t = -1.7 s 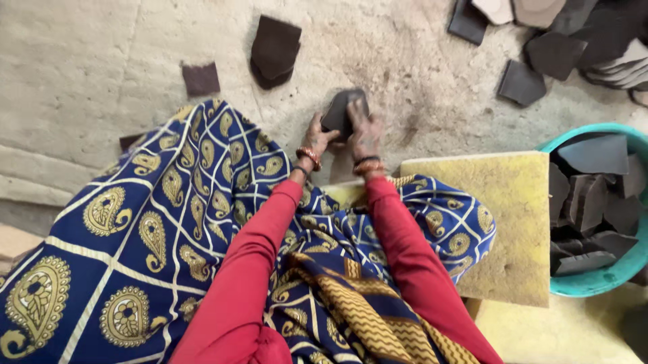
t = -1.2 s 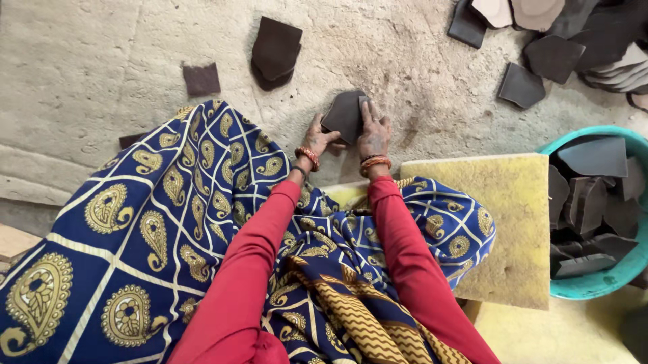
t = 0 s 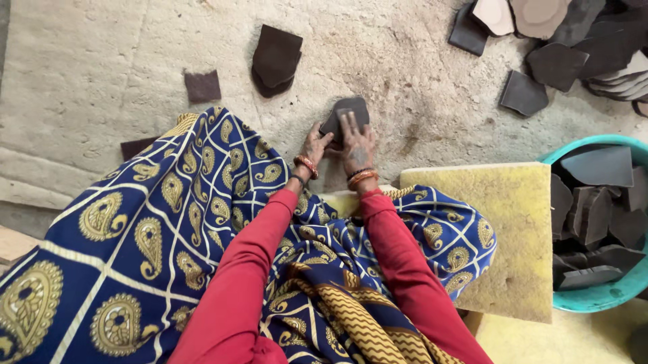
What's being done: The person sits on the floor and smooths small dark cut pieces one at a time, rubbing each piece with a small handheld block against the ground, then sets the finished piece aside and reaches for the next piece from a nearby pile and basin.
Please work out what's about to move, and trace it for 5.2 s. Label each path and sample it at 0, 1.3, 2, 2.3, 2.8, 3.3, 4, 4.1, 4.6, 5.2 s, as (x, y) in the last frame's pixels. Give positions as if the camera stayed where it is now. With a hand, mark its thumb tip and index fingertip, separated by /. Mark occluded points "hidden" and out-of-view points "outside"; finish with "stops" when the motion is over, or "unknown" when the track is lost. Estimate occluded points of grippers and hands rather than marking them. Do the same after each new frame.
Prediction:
small rectangular sanding block: (344, 117) (349, 106) (362, 124) (360, 104) (334, 121) (344, 104) (346, 121) (351, 113) (356, 125) (350, 115)
right hand: (346, 136)/(340, 104) (348, 122)/(342, 90) (358, 136)/(359, 110) (359, 122)/(353, 89) (342, 137)/(324, 109) (346, 116)/(333, 83) (331, 146)/(341, 109) (339, 139)/(345, 104) (352, 141)/(356, 112) (338, 137)/(335, 103)

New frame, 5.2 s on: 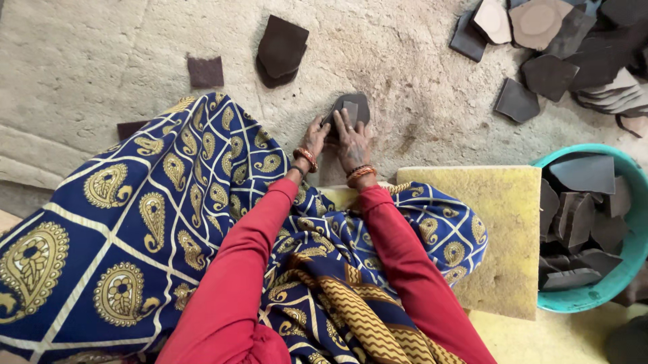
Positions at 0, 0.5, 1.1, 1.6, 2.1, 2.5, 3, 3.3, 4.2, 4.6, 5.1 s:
dark pointed flat cut piece: (348, 112) (348, 113) (350, 114) (352, 115) (353, 114) (353, 117) (335, 112) (345, 114) (353, 129) stops
small rectangular sanding block: (350, 112) (333, 116) (337, 128) (338, 123) (338, 115) (379, 106) (381, 113) (375, 108) (364, 117) (360, 113) (355, 122)
left hand: (335, 113)/(326, 102) (329, 115)/(326, 109) (335, 106)/(330, 98) (334, 106)/(336, 104) (332, 110)/(331, 110) (336, 109)/(335, 106) (331, 109)/(326, 97) (340, 115)/(338, 102) (358, 127)/(366, 113) (352, 127)/(362, 117) (350, 131)/(350, 125)
right hand: (336, 133)/(336, 100) (339, 137)/(327, 102) (344, 152)/(335, 115) (343, 148)/(337, 111) (340, 134)/(336, 102) (378, 120)/(383, 85) (379, 122)/(390, 90) (367, 126)/(377, 87) (362, 124)/(370, 100) (361, 121)/(366, 100) (359, 137)/(364, 106)

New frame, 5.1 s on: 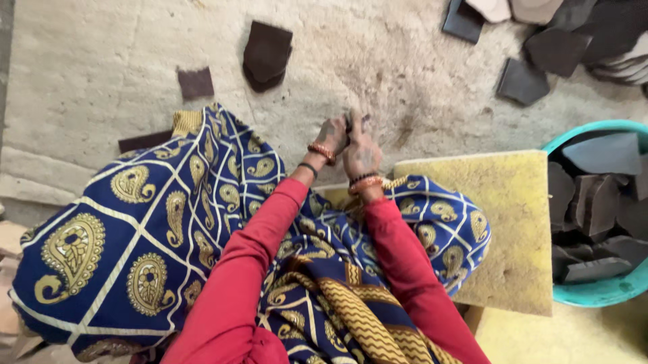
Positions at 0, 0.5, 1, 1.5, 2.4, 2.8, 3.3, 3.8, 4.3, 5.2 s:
dark pointed flat cut piece: (352, 123) (352, 124) (347, 122) (341, 126) (348, 115) (351, 116) (346, 119) (345, 111) (344, 119) (349, 122)
small rectangular sanding block: (350, 118) (348, 118) (381, 108) (358, 115) (358, 94) (388, 107) (359, 104) stops
left hand: (350, 127)/(350, 122) (351, 127)/(349, 127) (343, 126)/(356, 110) (332, 130)/(351, 113) (345, 115)/(362, 103) (338, 115)/(360, 103) (344, 117)/(355, 104) (338, 110)/(355, 95) (344, 118)/(354, 107) (348, 119)/(358, 110)
right hand: (357, 133)/(358, 100) (353, 124)/(352, 96) (387, 94)/(372, 108) (353, 120)/(369, 99) (357, 92)/(366, 77) (385, 108)/(398, 91) (354, 109)/(369, 91) (357, 114)/(369, 96) (351, 113)/(365, 98) (357, 106)/(369, 89)

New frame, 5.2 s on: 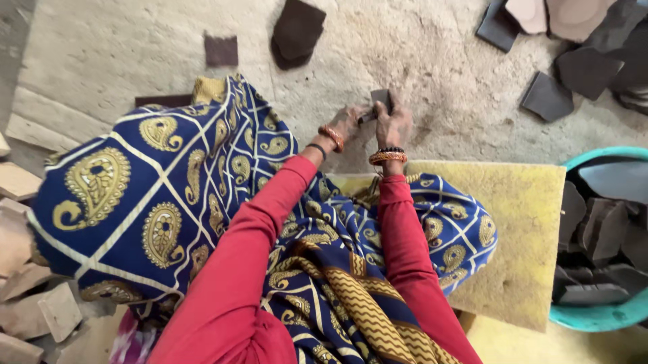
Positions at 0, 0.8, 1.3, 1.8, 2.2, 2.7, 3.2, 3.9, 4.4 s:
small rectangular sanding block: (381, 100) (396, 105) (377, 96) (401, 102) (375, 99) (383, 106) (382, 103) (388, 105) (379, 99)
left hand: (367, 114)/(378, 106) (362, 114)/(383, 101) (370, 113)/(379, 103) (370, 114)/(385, 99) (365, 115)/(376, 109) (366, 110)/(379, 102) (365, 110)/(376, 101) (357, 122)/(367, 105) (352, 116)/(354, 110)
right hand: (378, 101)/(392, 86) (390, 111)/(407, 94) (376, 104)/(386, 84) (396, 107)/(411, 92) (376, 104)/(388, 89) (380, 106)/(384, 95) (380, 104)/(393, 95) (387, 101)/(387, 96) (381, 95)/(383, 86)

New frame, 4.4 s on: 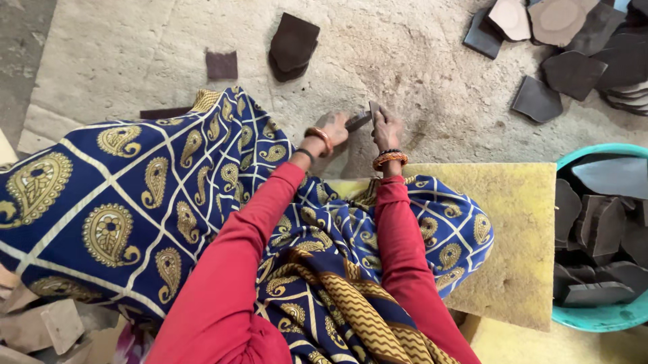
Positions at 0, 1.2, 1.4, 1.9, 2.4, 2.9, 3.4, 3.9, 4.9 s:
dark pointed flat cut piece: (357, 121) (355, 141) (359, 135) (353, 138) (358, 136) (361, 143) (358, 129) (352, 142) (338, 135)
small rectangular sanding block: (374, 109) (367, 116) (370, 110) (365, 117) (373, 114) (372, 115) (370, 104) (356, 117) (347, 115)
left hand: (348, 126)/(350, 121) (355, 137)/(356, 132) (348, 140)/(357, 129) (355, 138)/(358, 132) (347, 140)/(360, 128) (349, 145)/(360, 133) (353, 135)/(359, 119) (349, 138)/(355, 130) (348, 131)/(344, 127)
right hand: (376, 104)/(377, 97) (364, 113)/(370, 102) (363, 107)/(361, 98) (363, 121)/(367, 107) (366, 103)/(372, 97) (362, 109)/(361, 97) (366, 105)/(355, 113) (353, 116)/(354, 129) (341, 109)/(347, 116)

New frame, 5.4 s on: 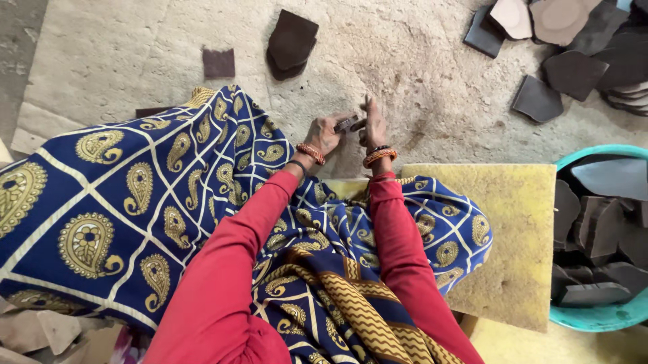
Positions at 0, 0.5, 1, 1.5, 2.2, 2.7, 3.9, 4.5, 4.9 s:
small rectangular sanding block: (367, 104) (358, 119) (358, 108) (372, 112) (356, 113) (357, 114) (358, 113) (357, 107) (369, 108)
left hand: (345, 128)/(354, 113) (345, 127)/(353, 117) (344, 127)/(353, 119) (338, 119)/(346, 113) (337, 119)/(351, 110) (347, 121)/(352, 114) (349, 122)/(352, 114) (352, 116)/(352, 112) (343, 113)/(358, 106)
right hand: (366, 94)/(358, 107) (353, 121)/(368, 114) (354, 110)/(365, 105) (369, 114)/(378, 108) (352, 113)/(366, 105) (353, 116)/(361, 109) (357, 113)/(364, 103) (353, 109)/(368, 98) (367, 111)/(377, 100)

